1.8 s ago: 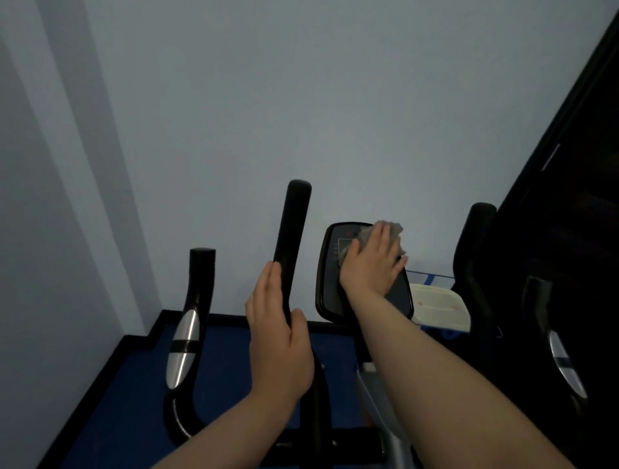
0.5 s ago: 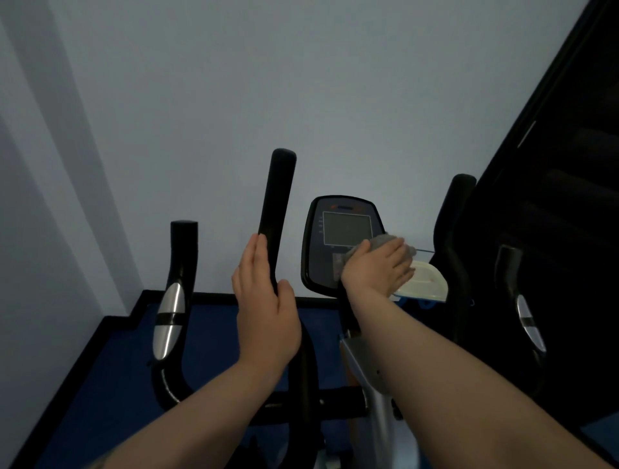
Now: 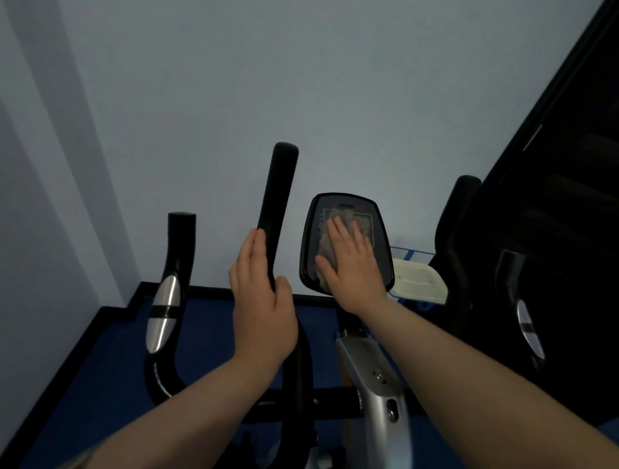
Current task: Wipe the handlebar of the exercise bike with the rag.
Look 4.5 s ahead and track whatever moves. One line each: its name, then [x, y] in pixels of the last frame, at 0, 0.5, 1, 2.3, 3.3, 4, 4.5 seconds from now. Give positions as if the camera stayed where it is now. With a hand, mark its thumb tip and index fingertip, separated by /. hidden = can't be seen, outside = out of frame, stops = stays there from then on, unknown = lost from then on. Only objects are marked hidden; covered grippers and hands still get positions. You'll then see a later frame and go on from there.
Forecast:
gray cleaning rag: [339, 237] [325, 234] [359, 368] [306, 382] [297, 344] [298, 407] [298, 422]
left hand: [274, 276]/[258, 228] [274, 275]/[259, 226] [285, 341]/[261, 277] [218, 407]/[253, 394] [211, 407]/[250, 390] [214, 407]/[250, 396] [198, 415]/[230, 404]
right hand: [321, 253]/[333, 219] [311, 258]/[312, 226] [361, 380]/[348, 367] [298, 367]/[304, 340] [301, 319]/[298, 318] [293, 412]/[297, 390] [306, 403]/[310, 349]

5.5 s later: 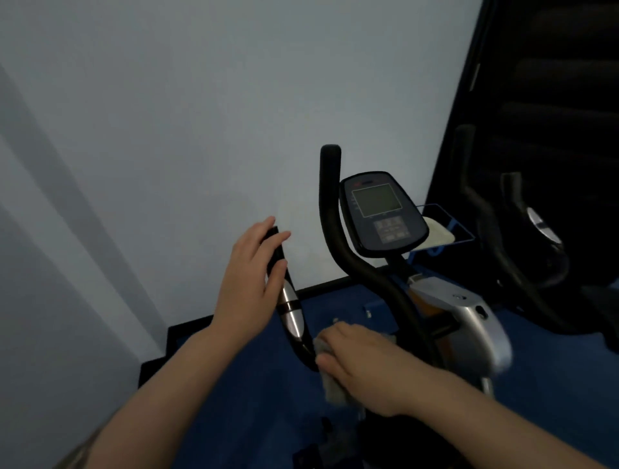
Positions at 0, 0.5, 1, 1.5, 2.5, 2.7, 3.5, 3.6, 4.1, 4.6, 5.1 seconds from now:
gray cleaning rag: [333, 366] [311, 354] [284, 326] [278, 278] [290, 316] [329, 355] [349, 364] [329, 365] [325, 362] [355, 360] [410, 400]
left hand: [280, 260]/[285, 233] [279, 253]/[286, 223] [278, 251]/[282, 221] [254, 238]/[275, 226] [275, 263]/[277, 227] [285, 262]/[277, 225] [295, 288]/[265, 256] [294, 292]/[267, 261] [293, 301]/[269, 269] [336, 348]/[334, 315] [328, 376]/[345, 366]
right hand: [316, 360]/[318, 351] [300, 334]/[320, 342] [282, 301]/[293, 317] [276, 248]/[273, 255] [272, 303]/[285, 299] [300, 351]/[311, 342] [332, 372]/[345, 358] [302, 363]/[321, 359] [300, 355]/[313, 353] [340, 358]/[347, 354] [396, 393]/[379, 376]

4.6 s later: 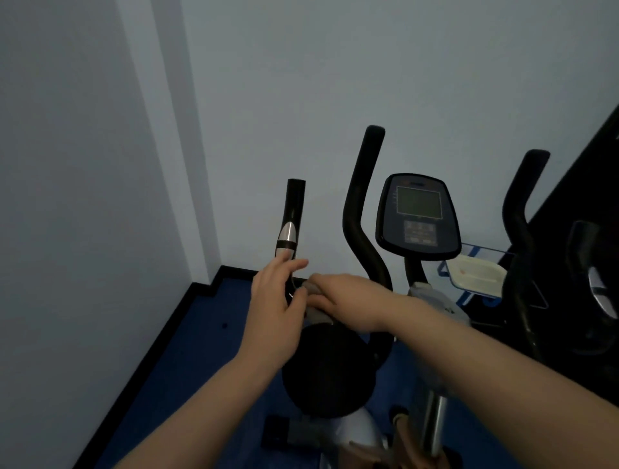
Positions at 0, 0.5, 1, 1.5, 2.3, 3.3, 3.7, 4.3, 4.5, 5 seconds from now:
gray cleaning rag: [315, 308] [334, 345] [334, 344] [322, 334] [339, 337] [393, 332] [412, 365] [268, 340] [202, 364] outside
left hand: [301, 286]/[310, 258] [283, 299]/[297, 295] [298, 299]/[314, 302] [298, 299]/[316, 306] [316, 329]/[336, 340] [312, 328]/[324, 349] [313, 327]/[329, 346] [224, 315]/[256, 324] [158, 379]/[186, 353] outside
right hand: [303, 298]/[313, 301] [325, 333]/[318, 315] [325, 325]/[332, 316] [314, 312]/[320, 314] [346, 313]/[344, 319] [387, 318]/[396, 312] [421, 334]/[419, 326] [287, 315]/[292, 297] [214, 344]/[234, 323] outside

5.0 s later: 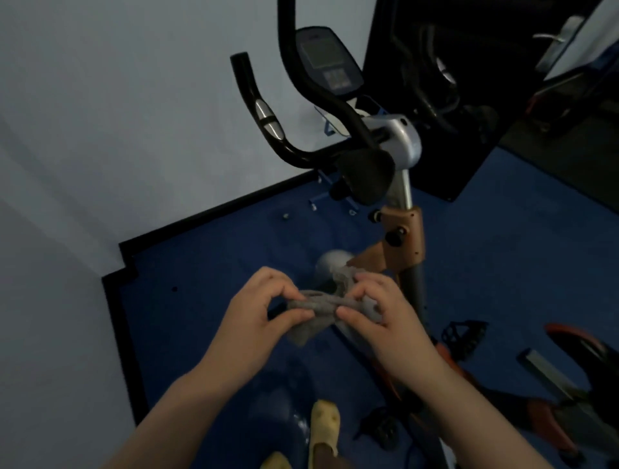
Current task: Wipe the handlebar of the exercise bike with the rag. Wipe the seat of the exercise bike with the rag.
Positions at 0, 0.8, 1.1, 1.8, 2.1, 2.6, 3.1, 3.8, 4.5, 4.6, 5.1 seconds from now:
gray cleaning rag: [329, 306] outside outside outside outside outside outside outside [607, 161] [596, 159] [538, 118]
left hand: [310, 311]/[304, 307] [442, 429]/[440, 428] outside outside outside outside outside outside [606, 199]/[603, 194] [590, 203]/[587, 198] [519, 163]/[519, 156]
right hand: [335, 312]/[345, 314] [502, 446]/[521, 467] outside outside outside outside outside outside [599, 155]/[602, 155] [586, 149]/[588, 150] [532, 93]/[528, 95]

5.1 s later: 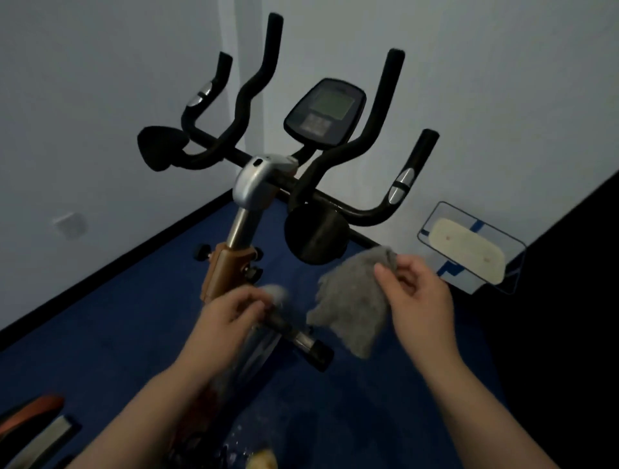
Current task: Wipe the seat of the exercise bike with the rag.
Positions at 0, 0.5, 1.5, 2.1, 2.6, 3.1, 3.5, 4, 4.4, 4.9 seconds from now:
gray cleaning rag: [351, 300] [321, 231] [317, 232] [319, 232] [323, 230] [334, 223] [334, 219] [302, 197] [303, 220] [315, 221]
left hand: [262, 299]/[276, 298] [278, 219]/[289, 212] [286, 224]/[296, 209] [286, 225]/[298, 212] [288, 222]/[298, 214] [286, 222]/[295, 214] [287, 222]/[296, 213] [285, 225]/[291, 219] [294, 255]/[294, 235] [292, 216]/[295, 204]
right hand: [377, 265]/[377, 264] [319, 222]/[320, 215] [320, 210]/[317, 197] [326, 222]/[343, 207] [326, 218]/[345, 215] [338, 206]/[347, 216] [335, 201]/[345, 212] [293, 184]/[292, 177] [299, 205]/[304, 211] [313, 200]/[321, 208]

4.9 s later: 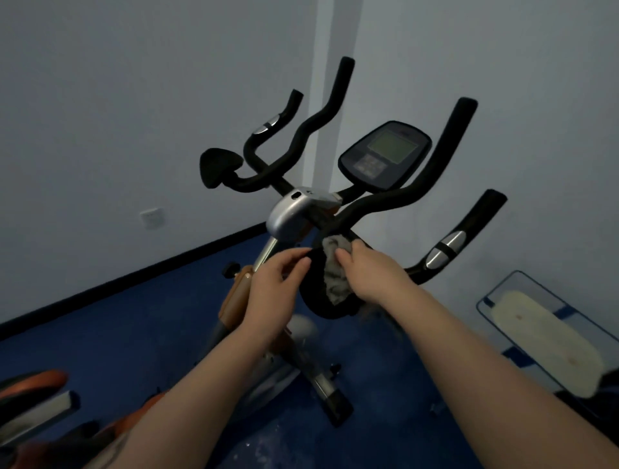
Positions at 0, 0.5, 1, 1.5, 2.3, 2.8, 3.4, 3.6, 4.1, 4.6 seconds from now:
gray cleaning rag: [337, 269] [340, 271] [344, 274] [344, 270] [345, 279] [346, 287] [346, 290] [345, 286] [362, 280] [344, 246]
right hand: [338, 246]/[347, 256] [348, 253]/[353, 262] [361, 270]/[366, 268] [342, 259]/[369, 255] [335, 285]/[365, 267] [333, 286]/[373, 272] [339, 294]/[372, 272] [329, 284]/[372, 276] [355, 275]/[372, 273] [341, 232]/[339, 250]

